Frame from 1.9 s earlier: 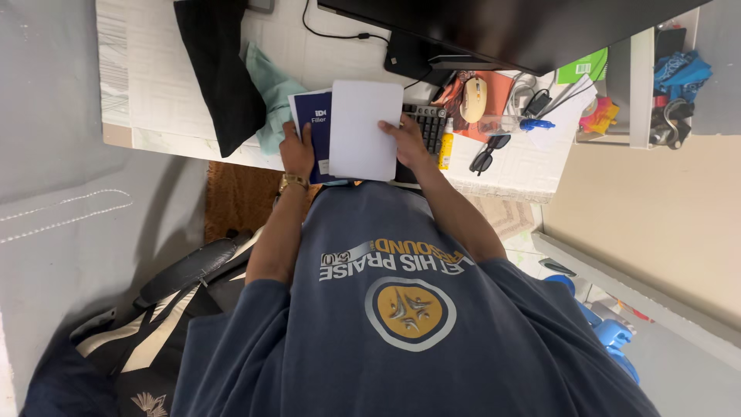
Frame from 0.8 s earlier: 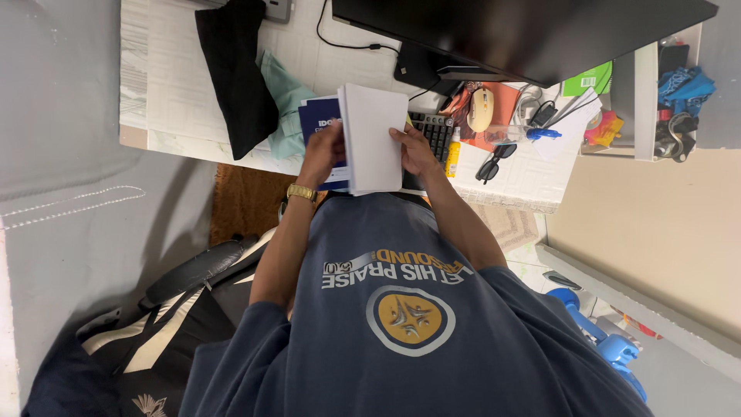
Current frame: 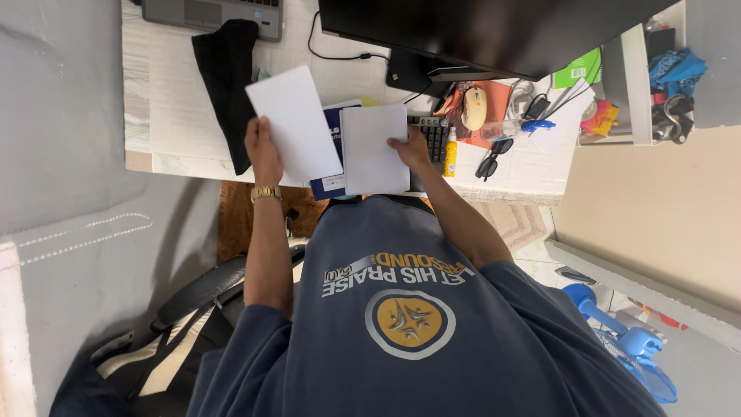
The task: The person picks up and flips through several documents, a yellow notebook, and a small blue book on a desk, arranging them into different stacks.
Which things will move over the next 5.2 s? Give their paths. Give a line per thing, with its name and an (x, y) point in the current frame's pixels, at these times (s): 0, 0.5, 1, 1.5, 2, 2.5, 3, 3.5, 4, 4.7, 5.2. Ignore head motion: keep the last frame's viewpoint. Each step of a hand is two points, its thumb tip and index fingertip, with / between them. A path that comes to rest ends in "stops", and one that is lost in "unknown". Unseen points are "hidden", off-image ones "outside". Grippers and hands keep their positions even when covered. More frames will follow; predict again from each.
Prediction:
printed document with two colored logos: (294, 125) (336, 121) (334, 137) (330, 147) (340, 142) (318, 165) (271, 159) (308, 137) (320, 99) (388, 80) (399, 78)
white printed questionnaire sheets: (375, 148) (378, 129) (378, 129) (378, 129) (378, 129) (378, 129) (368, 146) (369, 111) (329, 99) (305, 107) (296, 103)
left hand: (264, 118)/(272, 122) (302, 110)/(331, 101) (300, 112)/(333, 117) (290, 106)/(335, 104) (311, 142)/(317, 131) (304, 171)/(297, 160) (269, 177)/(256, 161) (292, 144)/(288, 133) (315, 111)/(317, 108) (309, 111)/(324, 106) (302, 109)/(318, 101)
right hand: (389, 141)/(399, 129) (361, 131)/(353, 111) (341, 158)/(340, 128) (353, 157)/(350, 144) (352, 92)/(354, 91) (395, 126)/(417, 120) (396, 164)/(405, 160) (413, 133)/(416, 124) (360, 122)/(355, 104) (329, 171)/(312, 142) (331, 148)/(325, 143)

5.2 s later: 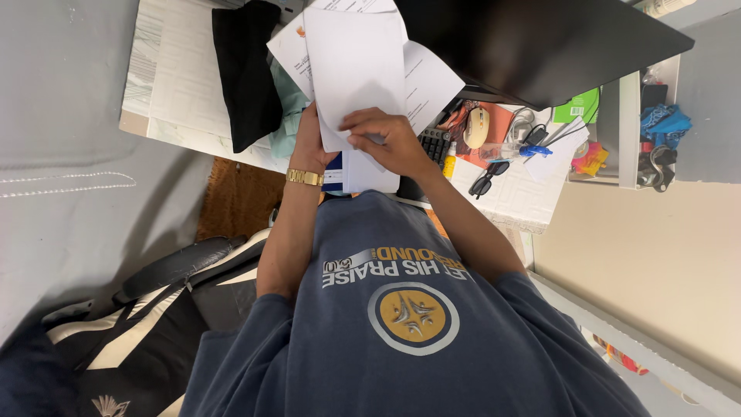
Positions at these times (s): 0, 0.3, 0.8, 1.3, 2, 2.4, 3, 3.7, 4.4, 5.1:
printed document with two colored logos: (424, 83) (288, 58) (345, 53) (347, 39) (332, 61) (325, 56) (338, 55) (337, 86) (305, 72) (302, 81)
white printed questionnaire sheets: (357, 76) (381, 88) (424, 103) (407, 104) (395, 113) (376, 115) (390, 107) (391, 145) (397, 99) (398, 146)
white certificate sheet with green logo: hidden hidden hidden hidden hidden hidden (347, 127) (352, 155) (374, 57) (369, 96)
left hand: (324, 98)/(341, 93) (315, 99)/(338, 91) (337, 136)/(358, 128) (323, 130)/(342, 121) (315, 139)/(331, 128) (309, 143)/(326, 134) (310, 141)/(328, 133) (329, 131)/(333, 124) (313, 78)/(334, 82) (339, 142)/(335, 108)
right hand: (354, 138)/(349, 132) (452, 86)/(460, 77) (462, 140)/(476, 123) (452, 126)/(478, 108) (438, 131)/(446, 123) (358, 177)/(358, 168) (357, 164)/(365, 150) (368, 128)/(380, 85) (421, 53)/(417, 58) (400, 98)/(413, 64)

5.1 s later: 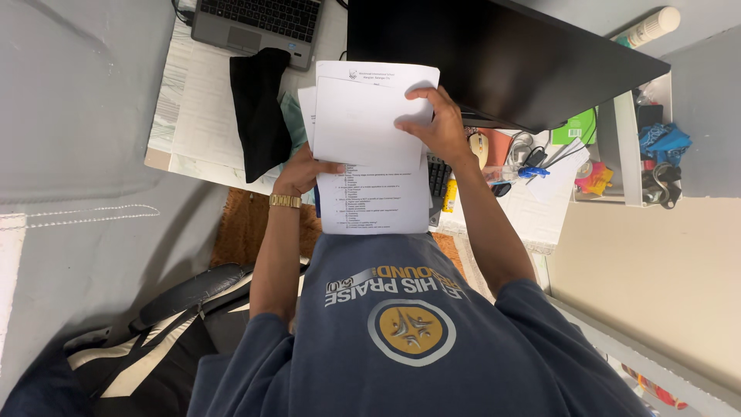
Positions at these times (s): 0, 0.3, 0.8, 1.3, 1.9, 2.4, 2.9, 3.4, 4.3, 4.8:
printed document with two colored logos: (307, 114) (310, 116) (315, 118) (313, 118) (314, 121) (315, 121) (319, 122) (320, 122) (322, 105) (339, 113)
white printed questionnaire sheets: (375, 180) (375, 175) (377, 180) (378, 180) (379, 185) (378, 183) (378, 185) (380, 190) (409, 84) (365, 137)
white certificate sheet with green logo: (368, 125) (370, 127) (371, 130) (371, 137) (370, 134) (373, 138) (376, 158) (375, 163) (382, 156) (429, 165)
left hand: (342, 169)/(338, 137) (344, 154)/(343, 141) (347, 157)/(348, 147) (346, 157)/(348, 148) (348, 161)/(350, 151) (347, 161)/(348, 152) (345, 159)/(347, 150) (345, 163)/(349, 151) (349, 145)/(344, 125) (366, 154)/(369, 132)
right hand: (397, 126)/(407, 96) (395, 129)/(409, 99) (374, 123)/(382, 90) (384, 121)/(380, 105) (391, 116)/(386, 102) (386, 119)/(388, 111) (397, 156)/(388, 144) (395, 152)/(391, 149) (407, 155)/(409, 131) (434, 102)/(415, 75)

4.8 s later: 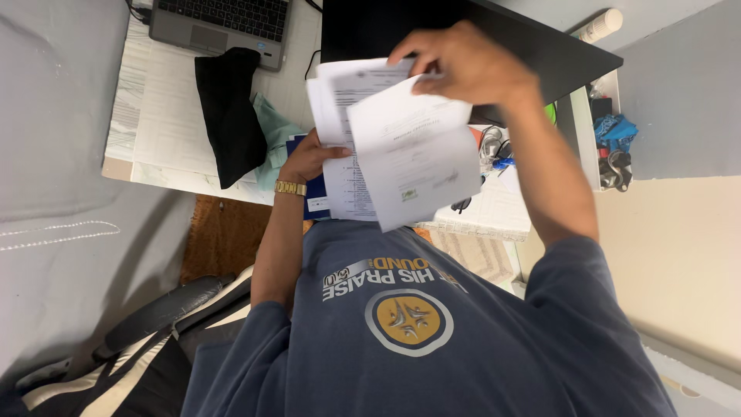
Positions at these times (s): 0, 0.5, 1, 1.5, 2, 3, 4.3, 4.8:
white printed questionnaire sheets: (345, 133) (360, 60) hidden hidden hidden hidden hidden hidden
white certificate sheet with green logo: (412, 153) (373, 144) (376, 152) (370, 151) (293, 177) (242, 109) stops
folded bunch of printed exam papers: hidden hidden hidden hidden (357, 161) (360, 170) (327, 157) (340, 151)
left hand: (347, 150)/(348, 128) (345, 155)/(345, 139) (325, 120)/(333, 56) (317, 140)/(328, 135) (282, 194)/(271, 184) (239, 123)/(212, 111) (310, 138)/(305, 130) (339, 193)/(329, 152)
right hand: (414, 91)/(394, 65) (403, 93)/(453, 39) (390, 154)/(392, 136) (383, 162)/(386, 150) (347, 161)/(353, 154) (385, 146)/(388, 139) (323, 156)/(347, 131) (361, 155)/(371, 142)

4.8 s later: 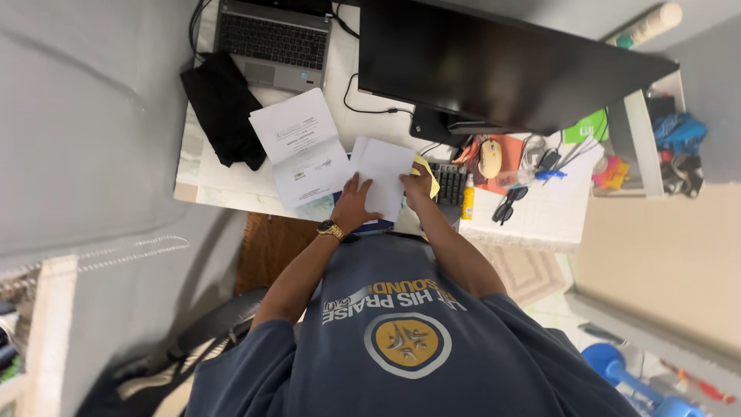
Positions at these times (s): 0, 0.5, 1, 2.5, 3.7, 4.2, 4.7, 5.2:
folded bunch of printed exam papers: (380, 176) (379, 184) (369, 186) (355, 116) (355, 143) (338, 161) (345, 145) (351, 142)
folded blank white papers: (391, 208) (394, 222) (362, 214) stops
left hand: (381, 217)/(370, 179) (376, 224)/(375, 191) (349, 184)/(346, 181) (353, 138)/(355, 99) (310, 148)/(315, 145) (318, 151)/(315, 129) (313, 139)/(331, 115) (346, 138)/(328, 103)
right hand: (401, 178)/(410, 164) (399, 182)/(406, 174) (413, 154)/(412, 157) (352, 162)/(361, 102) (384, 111)/(383, 106) (344, 158)/(333, 143) (330, 155)/(336, 130) (331, 137)/(344, 128)

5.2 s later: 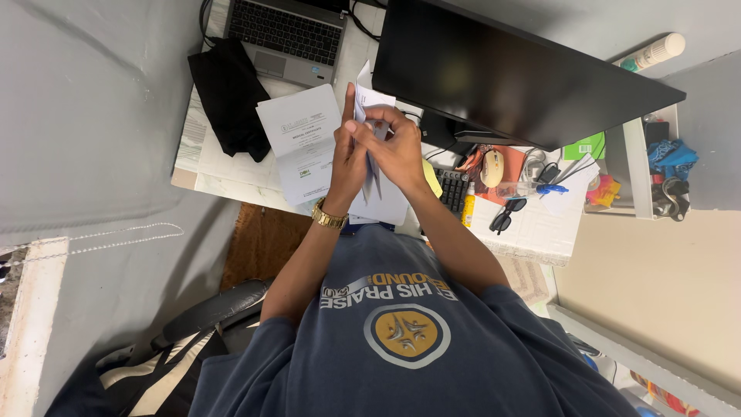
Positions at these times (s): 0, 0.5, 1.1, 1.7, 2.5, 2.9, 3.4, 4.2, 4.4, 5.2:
white certificate sheet with green logo: (301, 144) (301, 144) (301, 144) (301, 144) (301, 144) (301, 144) (301, 144) (301, 144) (240, 25) outside
folded bunch of printed exam papers: (370, 133) (368, 138) (368, 137) (369, 134) (359, 130) (344, 135) (342, 179) (321, 146) (315, 143) (268, 132)
left hand: (365, 128)/(351, 90) (360, 131)/(349, 89) (358, 131)/(352, 92) (355, 132)/(352, 91) (307, 111)/(320, 140) (302, 126)/(314, 141) (328, 168)/(322, 160) (311, 153)/(276, 143) (298, 151)/(269, 148) (276, 139)/(254, 123)
right hand: (352, 126)/(364, 118) (363, 117)/(359, 117) (369, 118)/(364, 115) (369, 119)/(364, 115) (431, 94)/(423, 100) (358, 144)/(406, 92) (343, 137)/(330, 103) (346, 135)/(359, 113) (340, 134)/(348, 115) (300, 126)/(314, 102)

